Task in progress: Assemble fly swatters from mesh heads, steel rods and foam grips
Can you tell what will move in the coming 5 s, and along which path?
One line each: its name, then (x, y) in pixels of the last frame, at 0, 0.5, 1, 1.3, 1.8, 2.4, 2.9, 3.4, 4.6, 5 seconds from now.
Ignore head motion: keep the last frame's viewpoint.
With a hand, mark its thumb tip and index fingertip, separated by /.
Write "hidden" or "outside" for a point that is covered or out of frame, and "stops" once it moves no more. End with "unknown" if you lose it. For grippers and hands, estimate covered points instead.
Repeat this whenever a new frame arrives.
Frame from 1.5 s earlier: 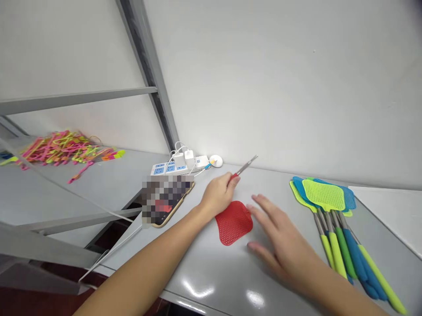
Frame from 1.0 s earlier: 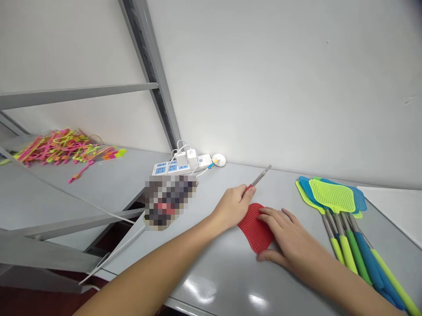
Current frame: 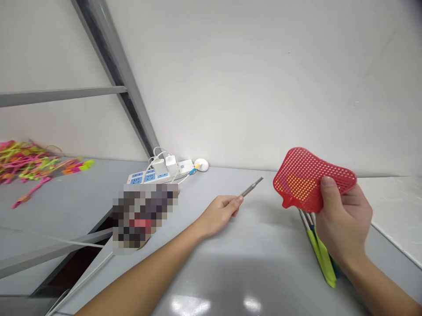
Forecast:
red mesh swatter head: (310, 179) (317, 177) (313, 176) (315, 173) (307, 174) (314, 172) (323, 187) outside hidden hidden
telescopic steel rod: (252, 186) (261, 200) (261, 201) (265, 202) (266, 207) (262, 206) (271, 219) (283, 194) outside outside
red foam grip: (231, 204) (236, 210) (237, 210) (239, 215) (233, 233) (237, 222) (248, 236) (219, 202) outside outside
left hand: (243, 197)/(232, 215) (251, 208)/(234, 220) (251, 209)/(234, 222) (254, 210)/(254, 223) (255, 212)/(253, 240) (253, 215)/(244, 227) (268, 227)/(266, 242) (241, 204)/(225, 215) outside outside
right hand: (323, 181)/(317, 178) (325, 178)/(315, 186) (321, 177)/(311, 185) (296, 183)/(288, 196) (289, 189)/(287, 202) (288, 188)/(286, 204) (279, 200)/(288, 221) (340, 175)/(351, 203) outside outside

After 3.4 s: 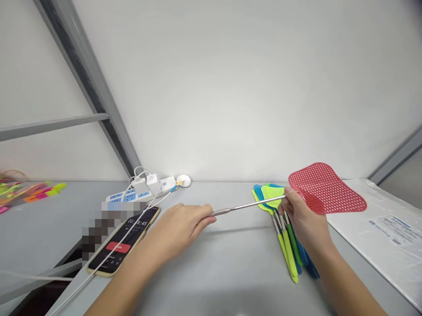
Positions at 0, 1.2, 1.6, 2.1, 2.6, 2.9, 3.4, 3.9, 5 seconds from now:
red mesh swatter head: (324, 189) outside hidden hidden hidden hidden hidden hidden outside
telescopic steel rod: (247, 205) outside outside outside outside outside outside outside (285, 258)
red foam grip: (194, 218) outside outside hidden outside hidden hidden hidden (122, 261)
left hand: (214, 217)/(200, 229) outside outside outside outside outside outside outside (162, 241)/(170, 276)
right hand: (287, 186)/(296, 208) outside (368, 313)/outside (416, 304)/outside outside outside outside outside (369, 249)/(360, 258)

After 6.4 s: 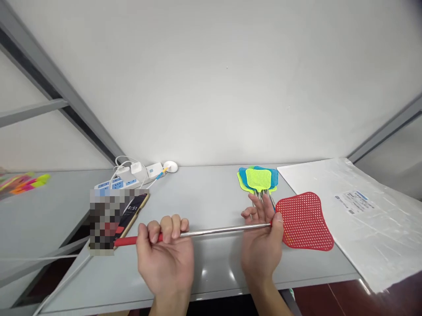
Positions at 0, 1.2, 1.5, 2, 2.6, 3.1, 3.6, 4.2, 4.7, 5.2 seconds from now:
red mesh swatter head: (303, 221) (286, 192) (290, 186) (275, 160) (239, 161) (223, 169) (228, 173) (217, 172) (242, 175) (217, 180)
telescopic steel rod: (221, 231) (212, 223) (209, 226) (218, 223) (208, 229) (200, 229) (202, 225) (206, 212) (235, 192) (198, 196)
red foam grip: (137, 240) (146, 247) (145, 251) (172, 258) (179, 262) (174, 259) (167, 268) (194, 237) (230, 206) (180, 208)
bunch of green and blue fly swatters: (260, 190) (260, 190) (260, 190) (260, 190) (260, 190) (260, 190) (260, 190) (260, 190) (258, 196) (207, 203)
left hand: (149, 221)/(157, 243) (142, 222)/(151, 232) (151, 227)/(159, 242) (190, 255)/(195, 259) (192, 248)/(199, 264) (185, 245)/(195, 263) (183, 247)/(190, 270) (199, 229)/(206, 244) (232, 204)/(231, 210) (201, 209)/(192, 205)
right hand: (275, 215)/(260, 197) (256, 188)/(248, 203) (253, 189)/(243, 209) (253, 167)/(248, 186) (213, 180)/(215, 199) (201, 185)/(200, 206) (215, 178)/(200, 180) (224, 201)/(225, 190) (254, 202)/(260, 194) (185, 253)/(198, 217)

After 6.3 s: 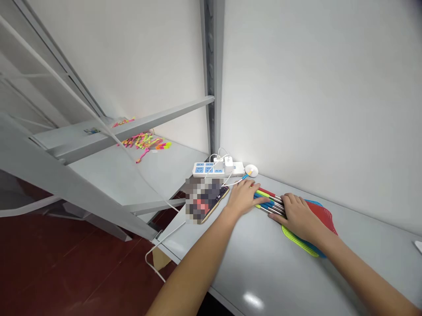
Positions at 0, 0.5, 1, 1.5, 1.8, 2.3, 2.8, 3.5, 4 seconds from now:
red mesh swatter head: (321, 215) (314, 211) (310, 199) (310, 199) (310, 199) (318, 186) (312, 224) (317, 213) (318, 205)
telescopic steel rod: (280, 199) (275, 193) (282, 190) (282, 190) (282, 190) (286, 180) (278, 209) (283, 208) (287, 203)
red foam grip: (266, 191) (264, 187) (267, 187) (267, 187) (267, 187) (263, 175) (253, 198) (259, 205) (263, 204)
bunch of green and blue fly swatters: (280, 209) (276, 205) (283, 209) (289, 207) stops
left hand: (268, 197)/(263, 187) (263, 187)/(262, 184) (271, 194)/(272, 191) (277, 263)/(283, 250) (281, 210)/(284, 202) (286, 185)/(286, 176) (274, 208)/(276, 209) (292, 218)/(285, 194) (289, 215)/(286, 197)
right hand: (272, 212)/(280, 205) (266, 210)/(271, 196) (307, 272)/(304, 249) (322, 295)/(316, 266) (322, 294)/(316, 267) (315, 288)/(314, 266) (317, 291)/(314, 266) (318, 275)/(315, 252) (316, 263)/(319, 240)

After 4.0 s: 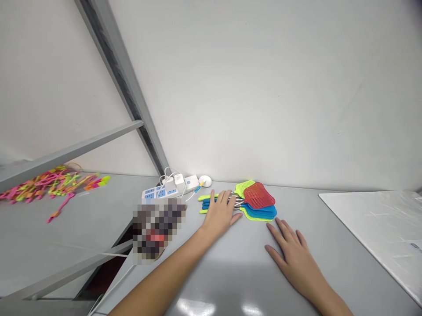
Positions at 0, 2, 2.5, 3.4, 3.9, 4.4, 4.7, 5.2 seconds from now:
red mesh swatter head: (258, 196) (378, 251) (357, 269) (294, 311) outside (276, 248) (326, 178) (194, 263)
telescopic steel rod: (239, 203) (288, 245) (270, 256) outside outside outside outside outside
red foam grip: (218, 213) (233, 255) (235, 233) stops
left hand: (241, 214)/(236, 199) (242, 257)/(240, 262) (253, 265)/(249, 242) outside outside (270, 297)/outside (182, 258)/(181, 279) (119, 282)/(119, 314)
right hand: (269, 246)/(268, 225) (308, 248)/(305, 249) (291, 256)/(284, 258) outside/(282, 314) outside (288, 236)/(268, 241) (334, 185)/(323, 166) (201, 262)/(189, 264)

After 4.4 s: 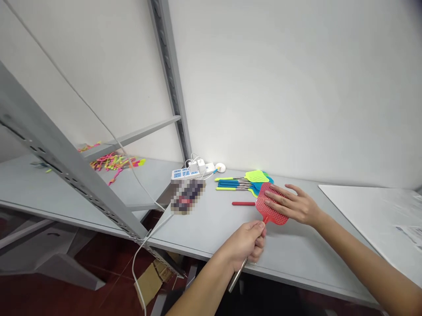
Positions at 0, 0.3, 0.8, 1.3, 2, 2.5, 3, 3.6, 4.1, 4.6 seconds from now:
red mesh swatter head: (273, 204) (315, 159) (212, 216) (209, 208) (202, 206) stops
telescopic steel rod: (245, 261) (205, 224) (183, 237) (180, 235) (193, 225) (240, 190) (239, 192) (244, 193) stops
blue fly swatter: hidden hidden hidden hidden hidden hidden hidden hidden (263, 182) (273, 183)
left hand: (266, 223)/(262, 238) (210, 197)/(209, 210) (169, 210)/(171, 225) (164, 213)/(171, 225) (177, 205)/(179, 216) (230, 185)/(230, 186) (229, 198)/(230, 193) (241, 204)/(243, 197) (239, 202)/(240, 199) (235, 194)/(233, 188)
right hand: (283, 199)/(268, 199) (320, 164)/(312, 149) (218, 213)/(209, 214) (208, 217)/(208, 203) (210, 216)/(203, 204) (256, 197)/(251, 198) (249, 195)/(248, 198) (253, 192)/(250, 195) (242, 180)/(242, 182) (256, 186)/(255, 192)

